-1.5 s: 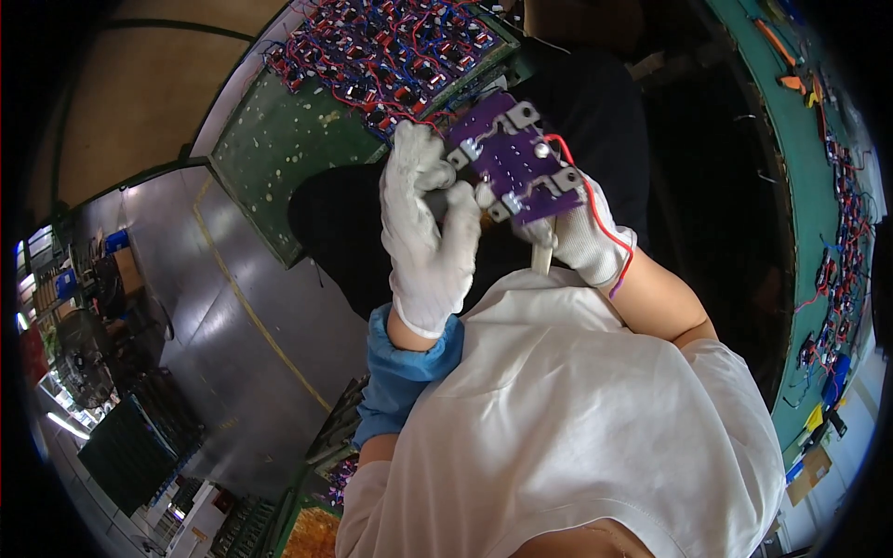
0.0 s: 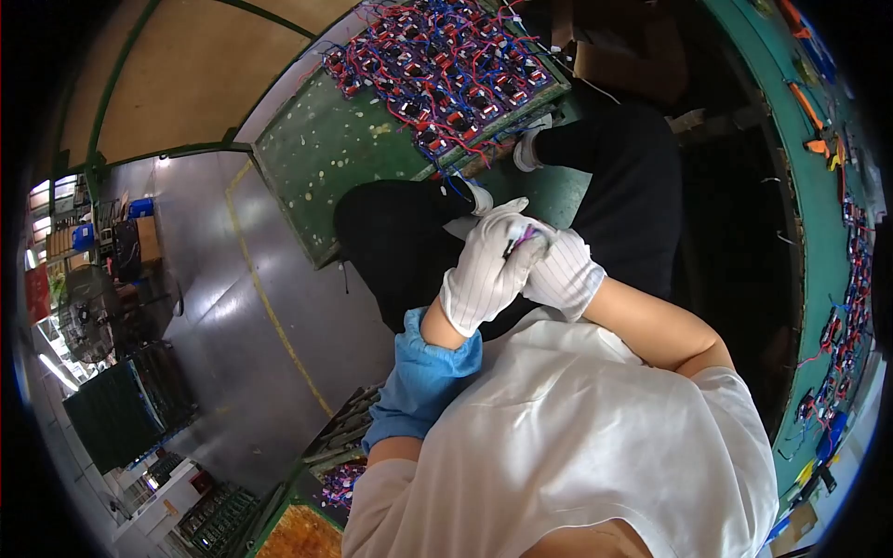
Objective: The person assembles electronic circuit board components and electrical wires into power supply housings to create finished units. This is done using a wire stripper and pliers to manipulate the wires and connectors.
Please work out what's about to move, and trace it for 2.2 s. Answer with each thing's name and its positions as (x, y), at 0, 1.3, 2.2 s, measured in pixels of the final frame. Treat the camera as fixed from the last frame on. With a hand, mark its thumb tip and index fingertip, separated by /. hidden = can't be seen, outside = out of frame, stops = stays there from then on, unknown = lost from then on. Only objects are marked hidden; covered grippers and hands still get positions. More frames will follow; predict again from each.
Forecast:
purple circuit board with wires: (523, 237) (396, 116) (379, 108)
left hand: (538, 244)/(536, 225) (378, 117)/(382, 117) (354, 110)/(338, 109)
right hand: (510, 274)/(516, 248) (405, 155)/(410, 138) (372, 119)/(388, 99)

